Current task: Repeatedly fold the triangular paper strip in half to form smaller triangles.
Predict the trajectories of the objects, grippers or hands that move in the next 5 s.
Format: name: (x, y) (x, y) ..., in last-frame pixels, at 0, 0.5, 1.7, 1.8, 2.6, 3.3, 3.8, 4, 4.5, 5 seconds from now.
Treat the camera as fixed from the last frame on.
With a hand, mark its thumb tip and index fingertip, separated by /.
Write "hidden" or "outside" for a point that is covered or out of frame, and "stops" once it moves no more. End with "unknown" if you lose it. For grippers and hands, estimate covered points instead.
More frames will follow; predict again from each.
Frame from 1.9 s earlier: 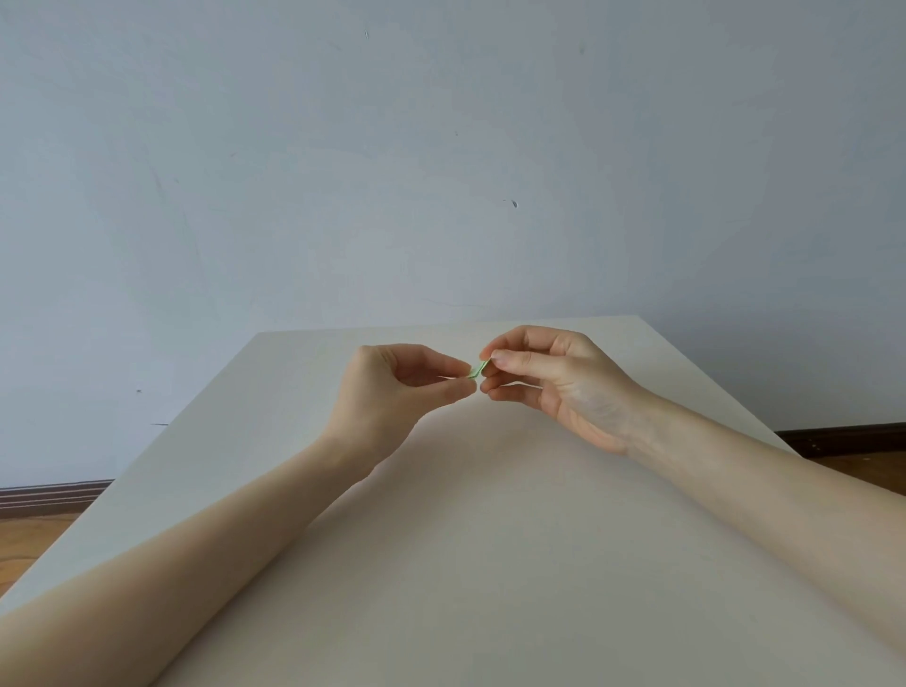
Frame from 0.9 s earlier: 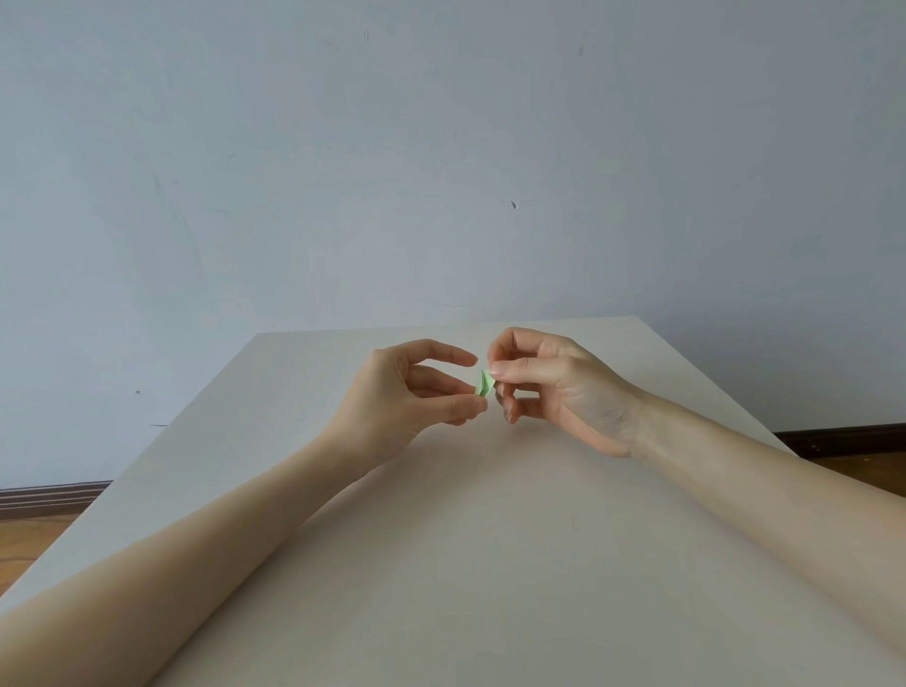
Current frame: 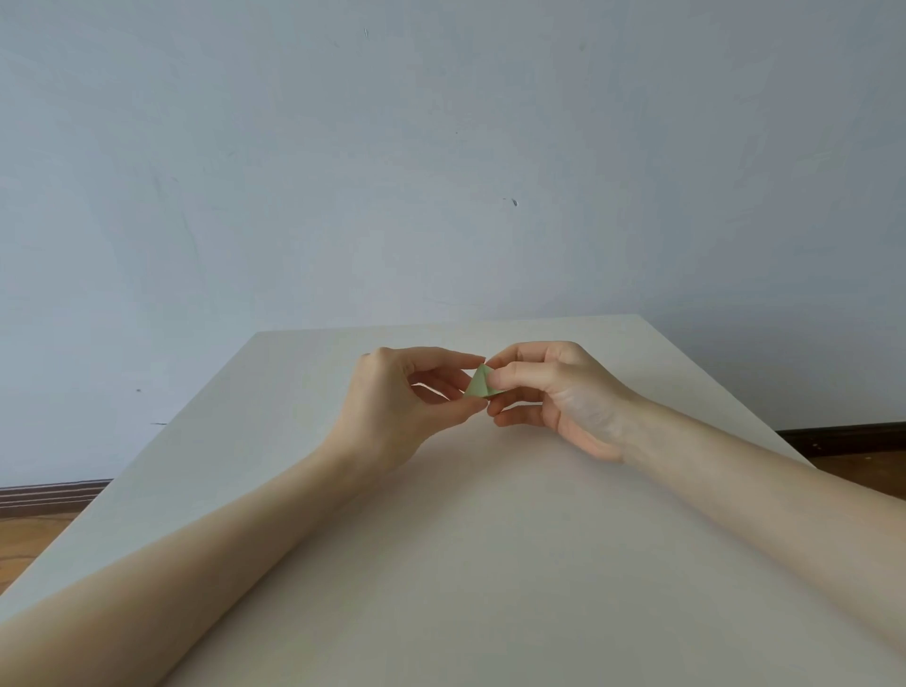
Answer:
left hand: (483, 400)/(486, 366) (481, 398)/(484, 361) (482, 399)/(491, 359) (483, 398)/(492, 359) (471, 390)/(475, 358) (480, 396)/(480, 365) (481, 394)/(478, 361) (482, 394)/(480, 360) (484, 393)/(482, 360) (478, 384)/(476, 348)
right hand: (482, 383)/(480, 379) (481, 380)/(476, 379) (481, 396)/(481, 385) (479, 392)/(479, 384) (487, 365)/(465, 353) (486, 369)/(489, 367) (487, 376)/(475, 369) (486, 376)/(477, 367) (486, 381)/(479, 370) (492, 359)/(470, 362)

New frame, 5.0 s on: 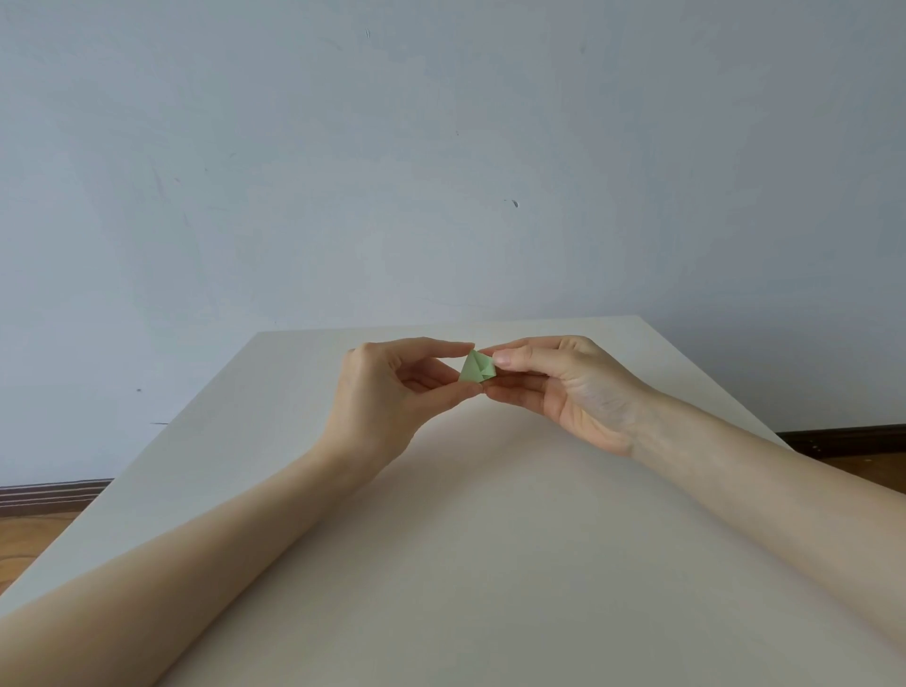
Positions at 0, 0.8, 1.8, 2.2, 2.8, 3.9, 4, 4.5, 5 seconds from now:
left hand: (479, 385)/(477, 348) (479, 390)/(479, 352) (474, 382)/(475, 363) stops

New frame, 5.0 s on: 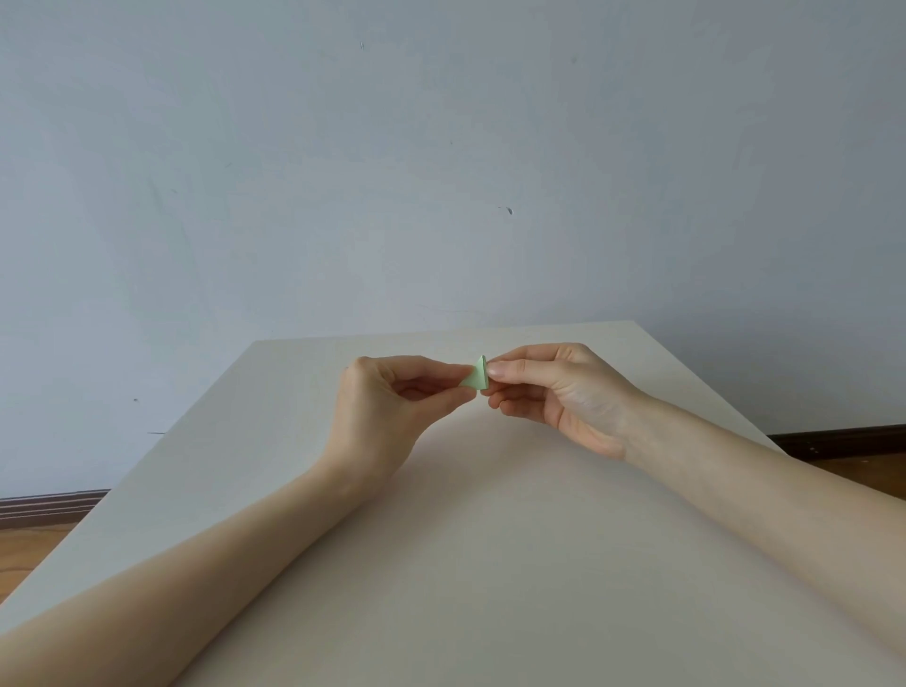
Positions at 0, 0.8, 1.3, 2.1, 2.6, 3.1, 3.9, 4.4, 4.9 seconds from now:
right hand: (484, 374)/(480, 375) (485, 370)/(478, 374) (487, 365)/(476, 371) (484, 378)/(480, 382) (485, 384)/(486, 388) (480, 376)/(475, 379) (483, 388)/(486, 396) (481, 376)/(479, 382) (484, 369)/(478, 381)

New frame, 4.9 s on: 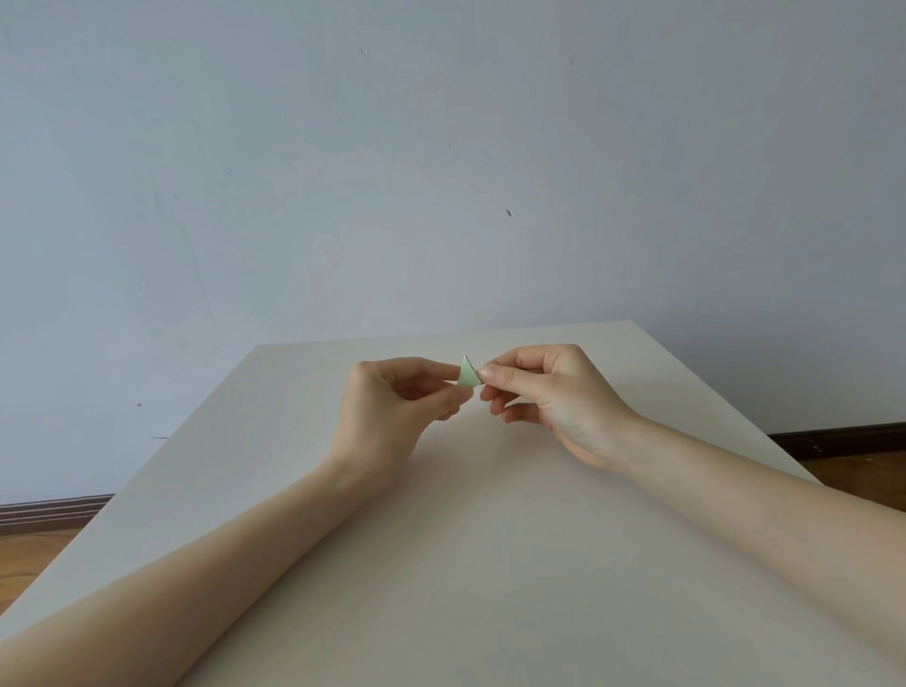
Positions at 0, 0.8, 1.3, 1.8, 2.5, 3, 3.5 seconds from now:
folded light green paper: (469, 374) (472, 405) (477, 397) (481, 397) (455, 401) stops
left hand: (465, 390)/(462, 374) (470, 388)/(468, 394) (456, 396)/(459, 402) (458, 390)/(458, 393) (440, 392)/(443, 401) (439, 400)/(435, 414) (444, 399)/(438, 410)
right hand: (483, 371)/(476, 383) (478, 390)/(474, 401) (477, 381)/(479, 395) (485, 382)/(488, 395) (474, 407)/(470, 391) (471, 410)/(448, 416) (481, 396)/(447, 400)

